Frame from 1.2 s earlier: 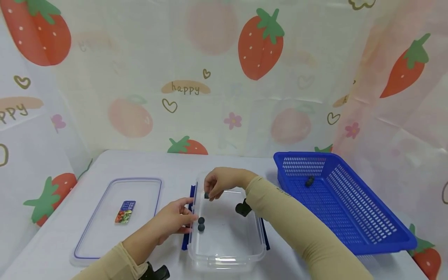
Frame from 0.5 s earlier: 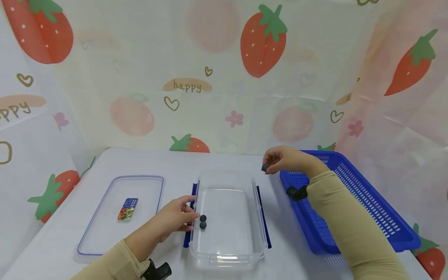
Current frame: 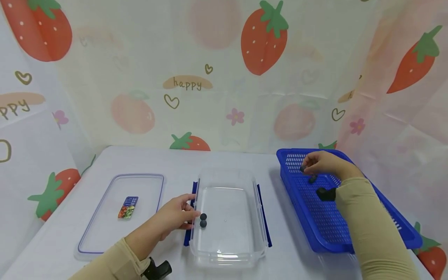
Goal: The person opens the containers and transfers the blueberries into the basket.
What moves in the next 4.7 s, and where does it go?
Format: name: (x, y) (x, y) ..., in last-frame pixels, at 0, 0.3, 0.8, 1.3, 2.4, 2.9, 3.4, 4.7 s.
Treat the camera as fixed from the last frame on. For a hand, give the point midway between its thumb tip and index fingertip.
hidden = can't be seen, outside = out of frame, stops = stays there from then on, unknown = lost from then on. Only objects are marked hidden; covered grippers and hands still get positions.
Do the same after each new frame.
dark blueberry: (203, 216) (203, 216) (203, 216) (203, 216) (203, 216) (203, 216) (202, 210) (269, 158)
right hand: (295, 168) (300, 176) (300, 174) (270, 159) (206, 202) (205, 209) (203, 206) (265, 158)

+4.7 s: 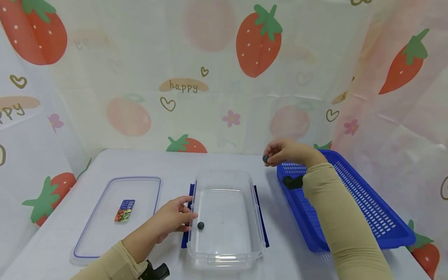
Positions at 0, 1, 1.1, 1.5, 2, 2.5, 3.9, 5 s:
dark blueberry: (265, 159) (299, 178) (299, 179) hidden hidden hidden (313, 214) (313, 214)
dark blueberry: (201, 226) (201, 226) (201, 226) (201, 226) (201, 226) (201, 226) (199, 222) (230, 175)
right hand: (261, 159) (292, 178) (293, 179) (291, 173) (255, 157) (214, 178) (201, 216) (228, 175)

